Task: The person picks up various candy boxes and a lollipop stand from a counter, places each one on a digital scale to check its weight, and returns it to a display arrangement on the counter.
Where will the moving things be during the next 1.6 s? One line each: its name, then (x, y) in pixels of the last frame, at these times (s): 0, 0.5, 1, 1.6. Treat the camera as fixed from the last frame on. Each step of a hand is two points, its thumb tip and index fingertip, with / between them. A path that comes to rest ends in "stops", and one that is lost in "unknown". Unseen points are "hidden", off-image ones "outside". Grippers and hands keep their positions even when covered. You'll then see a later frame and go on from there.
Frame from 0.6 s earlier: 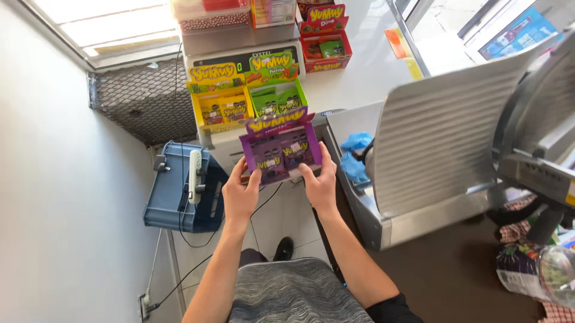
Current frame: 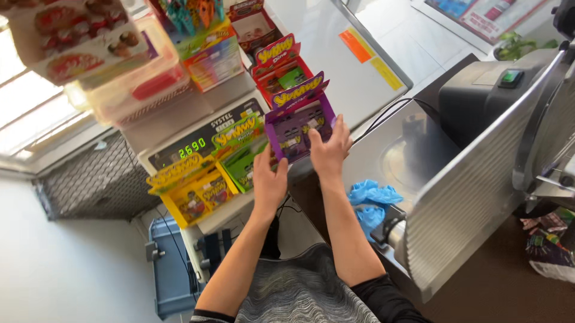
purple Yummy candy box: (300, 126) (309, 117) (303, 109) (301, 106)
left hand: (284, 159)/(268, 145) (303, 130)/(290, 126) (306, 134)/(285, 125) (306, 138)/(288, 128)
right hand: (309, 131)/(339, 115) (323, 110)/(344, 110) (315, 109)/(336, 108) (312, 110)/(333, 105)

